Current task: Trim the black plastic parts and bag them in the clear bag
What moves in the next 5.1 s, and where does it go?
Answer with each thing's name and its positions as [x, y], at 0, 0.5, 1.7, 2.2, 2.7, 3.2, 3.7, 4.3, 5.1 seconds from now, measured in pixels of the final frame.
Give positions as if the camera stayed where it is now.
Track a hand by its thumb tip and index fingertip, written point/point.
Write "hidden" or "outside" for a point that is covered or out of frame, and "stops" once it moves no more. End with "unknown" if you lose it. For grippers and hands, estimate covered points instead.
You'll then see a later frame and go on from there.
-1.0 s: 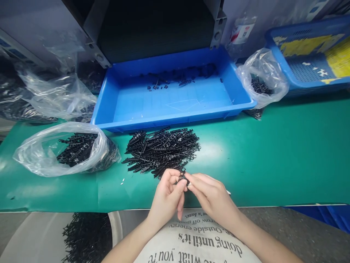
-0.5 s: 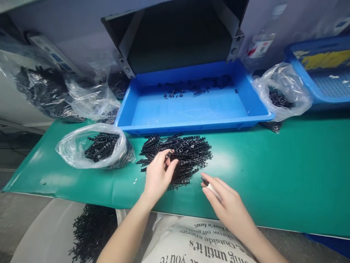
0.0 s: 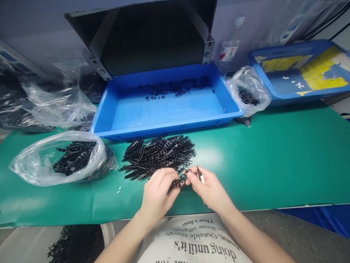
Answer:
white-handled trimming knife: [202, 179] [189, 184] [186, 185] [192, 185] [198, 186] [194, 176] [203, 178] [186, 184] [185, 183]
bunch of black plastic strips: [178, 183] [169, 181] [169, 182] [150, 166] [148, 152] [165, 171] [169, 183] [165, 181] [169, 180]
left hand: [177, 181]/[178, 179] [180, 182]/[178, 177] [179, 181]/[175, 178] [157, 165]/[157, 158] [156, 152]/[156, 150] [169, 169]/[167, 170] [181, 185]/[182, 182] [175, 181]/[175, 176] [179, 179]/[176, 181]
right hand: [189, 174]/[188, 181] [188, 185]/[178, 177] [187, 187]/[177, 178] [190, 185]/[180, 176] [190, 184]/[183, 176] [180, 164]/[177, 165] [188, 177]/[180, 176] [186, 185]/[175, 176] [186, 184]/[176, 177]

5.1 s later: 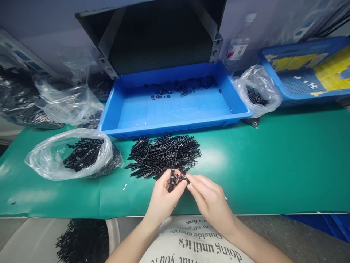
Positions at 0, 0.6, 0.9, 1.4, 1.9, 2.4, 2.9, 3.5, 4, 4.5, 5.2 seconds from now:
white-handled trimming knife: [191, 183] [202, 179] [208, 177] [194, 183] [191, 185] [191, 180] [203, 182] [206, 179] [213, 182] [196, 181] [194, 185]
bunch of black plastic strips: [174, 180] [171, 161] [179, 182] [176, 177] [174, 179] [165, 174] [162, 155] [165, 154] [171, 178] [171, 178] [175, 180]
left hand: [185, 179]/[181, 180] [174, 161]/[172, 159] [187, 181]/[185, 179] [187, 179]/[182, 175] [184, 179]/[179, 178] [173, 171]/[171, 168] [163, 155]/[165, 155] [156, 157]/[166, 149] [189, 186]/[187, 183] [185, 180]/[183, 173] [185, 180]/[184, 175]
right hand: [192, 185]/[181, 177] [195, 174]/[188, 168] [194, 168]/[190, 171] [195, 183]/[183, 175] [191, 185]/[181, 175] [192, 181]/[183, 170] [194, 178]/[188, 169] [195, 175]/[189, 168] [195, 178]/[189, 178] [196, 184]/[186, 167] [195, 186]/[183, 175]

